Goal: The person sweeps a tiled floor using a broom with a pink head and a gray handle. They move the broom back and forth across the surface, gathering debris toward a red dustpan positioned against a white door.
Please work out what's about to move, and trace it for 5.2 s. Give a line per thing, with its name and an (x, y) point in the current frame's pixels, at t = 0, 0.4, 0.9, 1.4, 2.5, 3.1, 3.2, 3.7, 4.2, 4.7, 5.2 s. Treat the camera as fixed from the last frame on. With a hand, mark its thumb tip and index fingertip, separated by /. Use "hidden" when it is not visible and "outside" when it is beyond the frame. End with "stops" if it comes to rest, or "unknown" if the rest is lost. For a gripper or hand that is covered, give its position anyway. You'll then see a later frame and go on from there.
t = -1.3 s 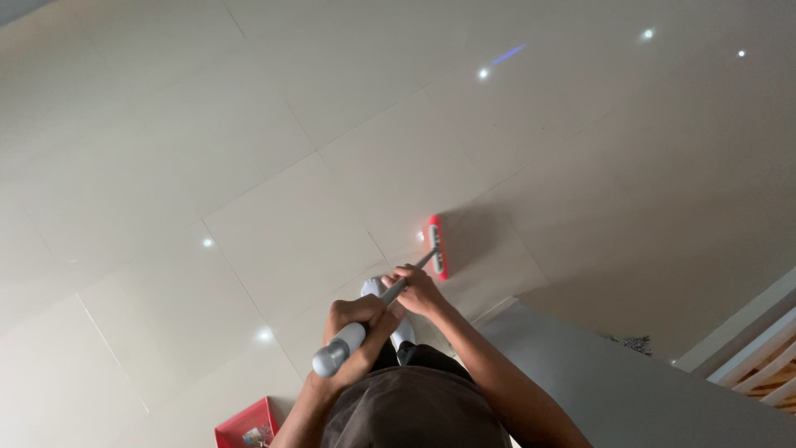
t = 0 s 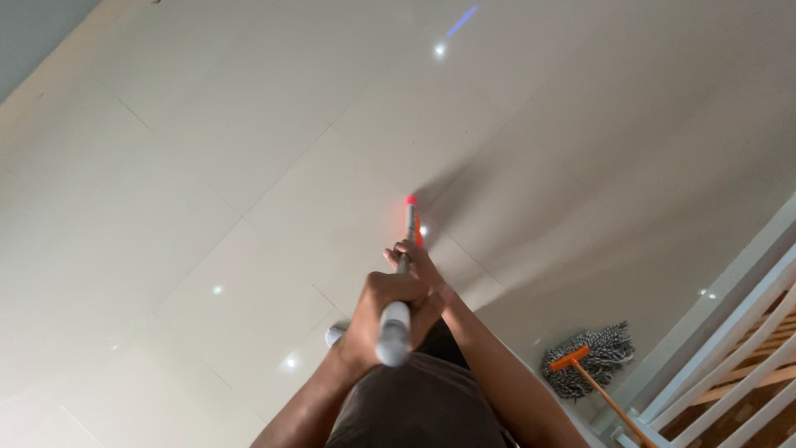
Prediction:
broom with pink head and gray handle: (404, 263) (448, 220) (511, 187) (504, 203) (514, 120) (477, 161) (475, 161) (386, 203) (406, 197) (406, 191) (436, 163)
left hand: (438, 297)/(421, 320) (535, 259)/(496, 287) (532, 199)/(526, 218) (562, 190)/(570, 216) (548, 128)/(551, 152) (539, 189)/(542, 225) (516, 189)/(513, 223) (409, 228)/(400, 261) (413, 230)/(399, 264) (432, 215)/(418, 245) (474, 189)/(450, 219)
right hand: (386, 261)/(395, 267) (415, 212)/(421, 219) (488, 195)/(499, 193) (470, 228)/(478, 227) (480, 128)/(490, 124) (444, 174)/(460, 170) (448, 170)/(464, 166) (370, 203)/(388, 203) (395, 198)/(413, 196) (386, 191)/(405, 193) (411, 172)/(428, 171)

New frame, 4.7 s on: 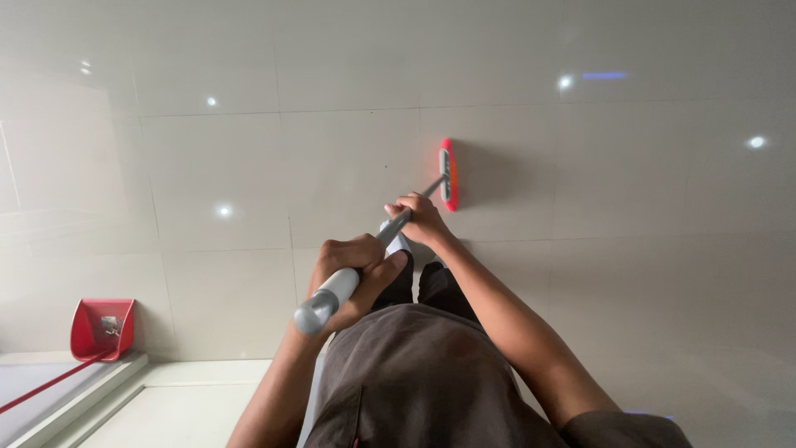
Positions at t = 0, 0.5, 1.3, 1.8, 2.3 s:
broom with pink head and gray handle: (400, 220) (444, 214) (618, 211) (689, 138) (624, 35)
left hand: (399, 263)/(365, 282) (454, 267)/(411, 280) outside/(772, 292) outside/(778, 178) outside/(747, 18)
right hand: (387, 206)/(404, 220) (421, 205)/(437, 215) (538, 195)/(541, 204) (619, 146)/(629, 153) (556, 61)/(564, 64)

